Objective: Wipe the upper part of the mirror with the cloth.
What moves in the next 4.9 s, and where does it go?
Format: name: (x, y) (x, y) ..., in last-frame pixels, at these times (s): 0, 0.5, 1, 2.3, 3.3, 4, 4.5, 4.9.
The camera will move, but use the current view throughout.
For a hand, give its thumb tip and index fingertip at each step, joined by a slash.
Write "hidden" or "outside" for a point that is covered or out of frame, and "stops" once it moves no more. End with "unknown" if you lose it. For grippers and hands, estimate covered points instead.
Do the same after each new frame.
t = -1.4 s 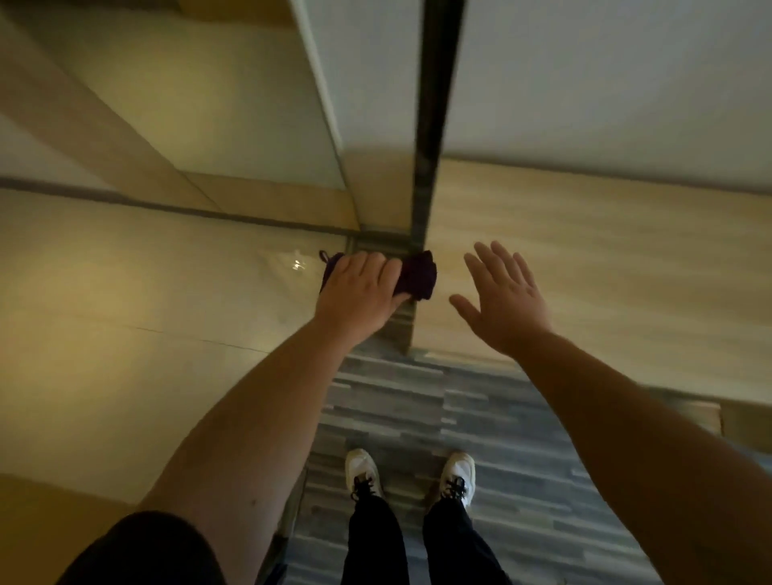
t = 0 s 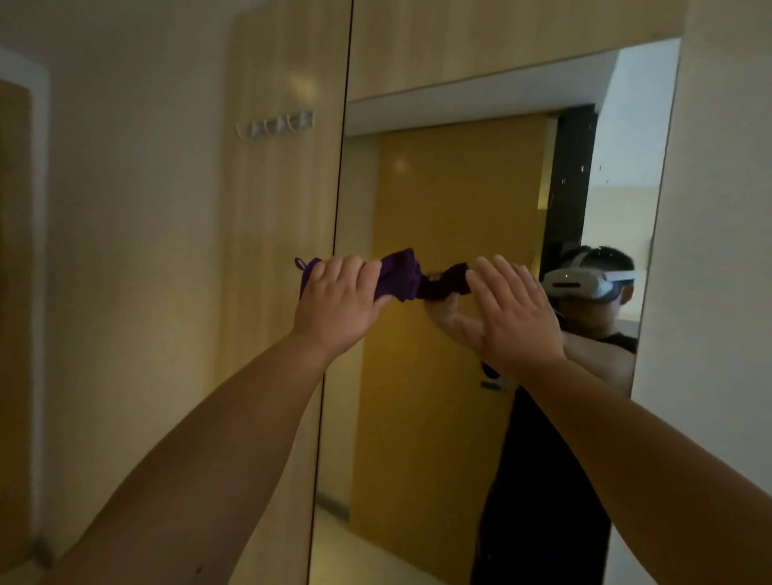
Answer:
purple cloth: (362, 277) (358, 204) (367, 144) (374, 293) (416, 332) (468, 97) (453, 330) (471, 263)
left hand: (384, 293)/(365, 267) (377, 210)/(360, 187) (383, 146)/(372, 125) (389, 300)/(392, 276) (428, 355)/(439, 320) (495, 101)/(497, 57) (475, 364)/(485, 320) (488, 267)/(502, 242)
right hand: (457, 312)/(472, 276) (433, 229)/(458, 192) (442, 193)/(473, 152) (490, 212)/(515, 181) (515, 215)/(530, 186) (556, 216)/(578, 176) (562, 219)/(583, 186) (601, 229)/(625, 194)

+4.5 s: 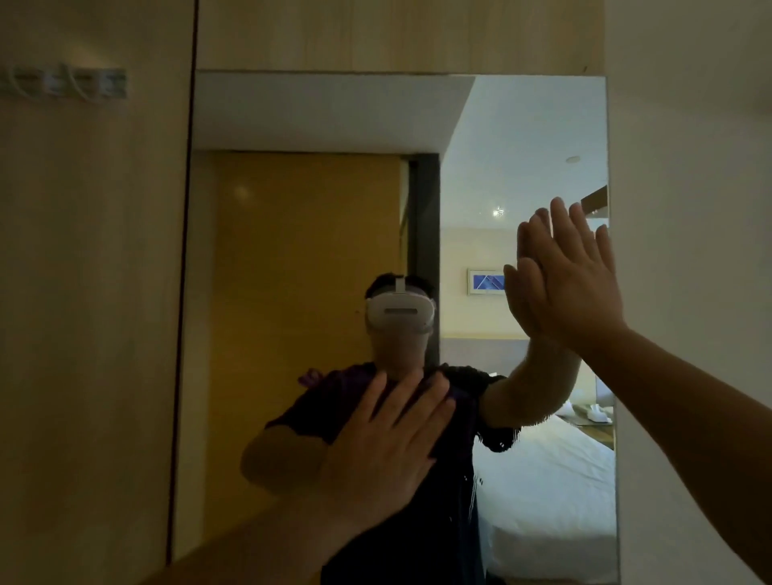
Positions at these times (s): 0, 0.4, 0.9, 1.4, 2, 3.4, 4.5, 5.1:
purple cloth: (396, 410) (423, 314) (463, 153) (478, 421) (517, 95) (227, 470) (234, 430) outside
left hand: (433, 454)/(441, 390) (447, 320)/(461, 285) (505, 172)/(505, 120) (499, 444)/(526, 410) (558, 104)/(554, 55) (253, 468)/(272, 433) (278, 461)/(273, 403) outside
right hand: (528, 255)/(535, 218) (566, 268)/(574, 230) (567, 272)/(574, 232) (613, 257)/(618, 219) (613, 261)/(632, 222) (390, 423)/(399, 370) (341, 439)/(346, 392) (339, 442)/(347, 393)

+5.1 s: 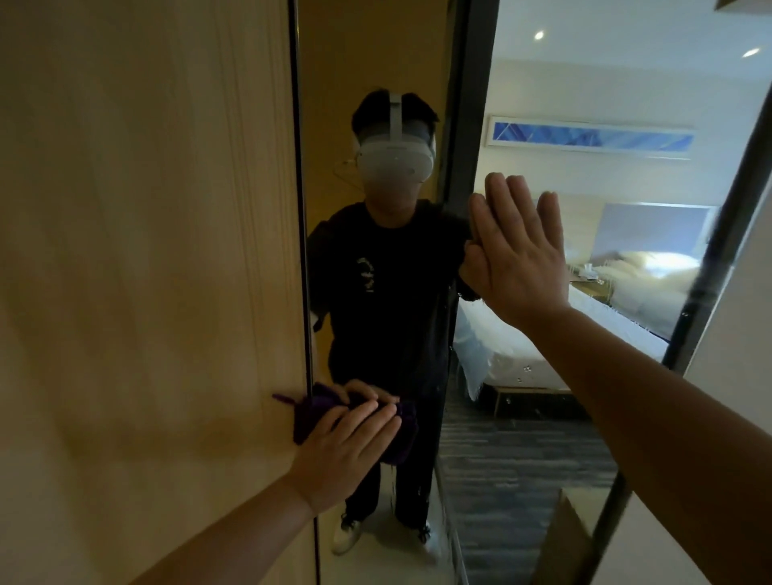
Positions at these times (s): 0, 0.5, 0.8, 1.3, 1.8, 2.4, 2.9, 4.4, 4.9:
purple cloth: (356, 427) (465, 109) (459, 233) (435, 384) (490, 278) (529, 348) (513, 399) (619, 406) (567, 430)
left hand: (375, 436)/(395, 410) (480, 129)/(506, 66) (489, 255)/(507, 208) (457, 391)/(477, 374) (507, 278)/(536, 252) (553, 361)/(569, 341) (538, 409)/(555, 391) (640, 419)/(660, 398) (592, 438)/(607, 415)
right hand: (474, 238)/(483, 190) (574, 256)/(591, 205) (573, 254)/(593, 205) (571, 254)/(593, 203) (630, 251)/(663, 196) (649, 249)/(672, 199) (653, 249)/(670, 202) (736, 281)/(762, 239) (743, 297)/(760, 260)

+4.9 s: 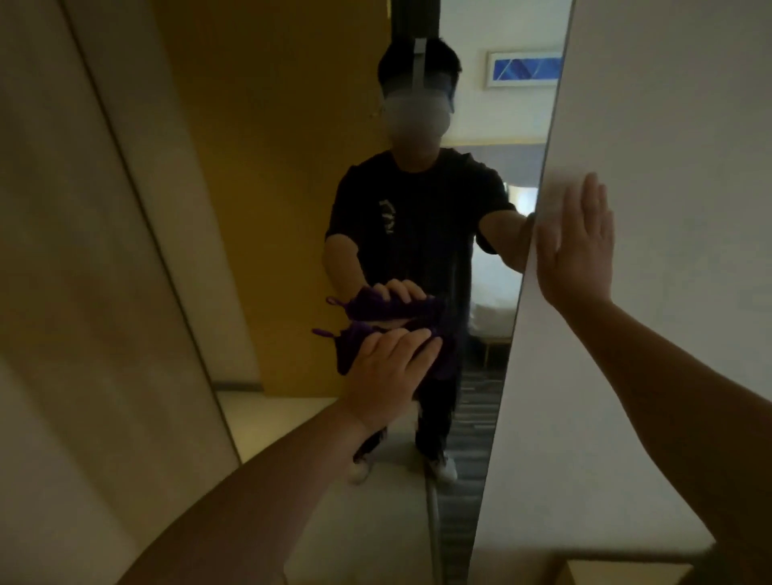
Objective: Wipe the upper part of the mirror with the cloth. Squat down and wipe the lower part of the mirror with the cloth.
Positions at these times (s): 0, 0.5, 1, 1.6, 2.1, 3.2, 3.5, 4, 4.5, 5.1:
purple cloth: (393, 350) (187, 340) (209, 357) (237, 407) (235, 368) (272, 472) (266, 402) (315, 387) (334, 470) (332, 462)
left hand: (415, 356)/(433, 336) (206, 338)/(225, 318) (233, 355)/(232, 337) (262, 404)/(252, 396) (263, 369)/(252, 360) (288, 474)/(297, 465) (286, 407)/(286, 393) (335, 397)/(340, 379) (350, 482)/(360, 470) (351, 459)/(356, 453)
right hand: (548, 220)/(576, 182) (310, 327)/(330, 270) (299, 357)/(306, 315) (315, 392)/(330, 360) (324, 380)/(340, 352) (337, 386)/(357, 358) (368, 389)/(388, 358) (373, 390)/(388, 359) (371, 391)/(387, 359) (424, 403)/(445, 372)

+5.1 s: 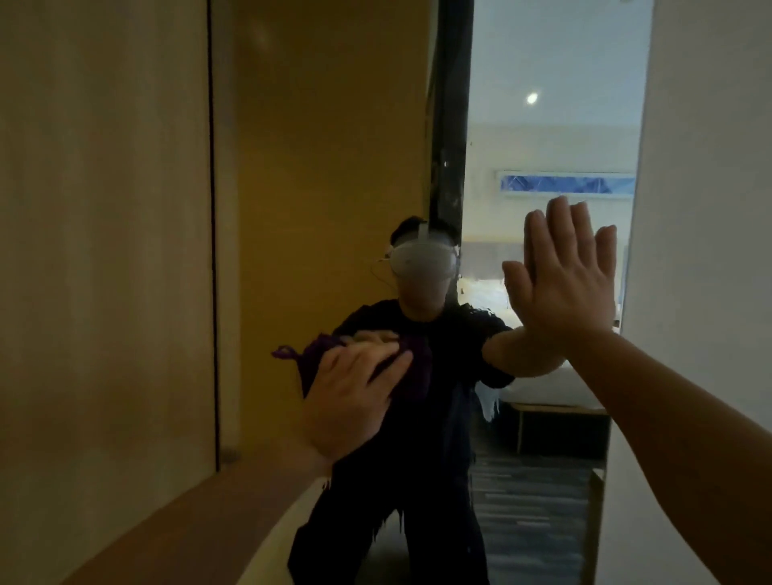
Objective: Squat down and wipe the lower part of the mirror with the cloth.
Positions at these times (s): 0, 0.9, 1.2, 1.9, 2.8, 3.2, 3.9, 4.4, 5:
purple cloth: (363, 369) (435, 411) (436, 408) (519, 123) (504, 404) (570, 103) (562, 460) (426, 429) (246, 434)
left hand: (391, 375)/(405, 344) (464, 428)/(483, 402) (464, 431)/(481, 398) (553, 145)/(565, 95) (526, 419)/(555, 393) (601, 127)/(617, 70) (595, 489)/(614, 453) (450, 434)/(470, 405) (273, 439)/(279, 408)
right hand: (512, 258)/(541, 212) (533, 254)/(545, 218) (568, 257)/(590, 215) (574, 261)/(590, 222) (652, 262)/(682, 224) (651, 265)/(684, 225) (650, 270)/(680, 229) (631, 293)/(656, 259) (386, 449)/(400, 405)

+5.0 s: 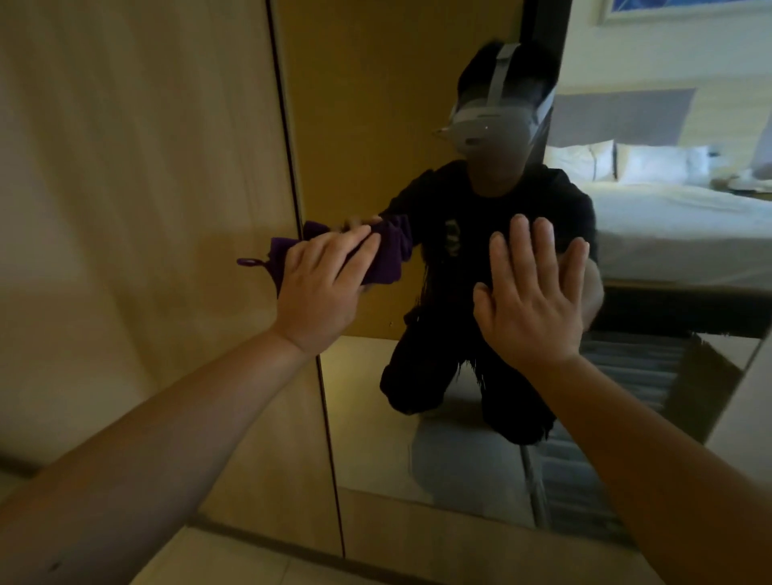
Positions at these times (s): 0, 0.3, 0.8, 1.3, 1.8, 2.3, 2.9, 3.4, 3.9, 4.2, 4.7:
purple cloth: (335, 258) (353, 199) (371, 351) (365, 378) (460, 216) (446, 420) (542, 199) (545, 376) (547, 432) (678, 180) (606, 438)
left hand: (364, 265)/(368, 231) (390, 209)/(387, 168) (396, 365)/(413, 339) (382, 377)/(399, 359) (494, 228)/(514, 190) (467, 439)/(479, 421) (558, 209)/(595, 171) (573, 390)/(605, 369) (569, 449)/(592, 438) (698, 188)/(735, 154) (625, 462)/(661, 441)
right hand: (486, 281)/(506, 232) (484, 281)/(505, 228) (484, 285)/(506, 229) (483, 287)/(501, 231) (599, 283)/(618, 228) (597, 277)/(617, 224) (706, 282)/(737, 227) (702, 282)/(750, 225) (706, 284)/(731, 229) outside outside

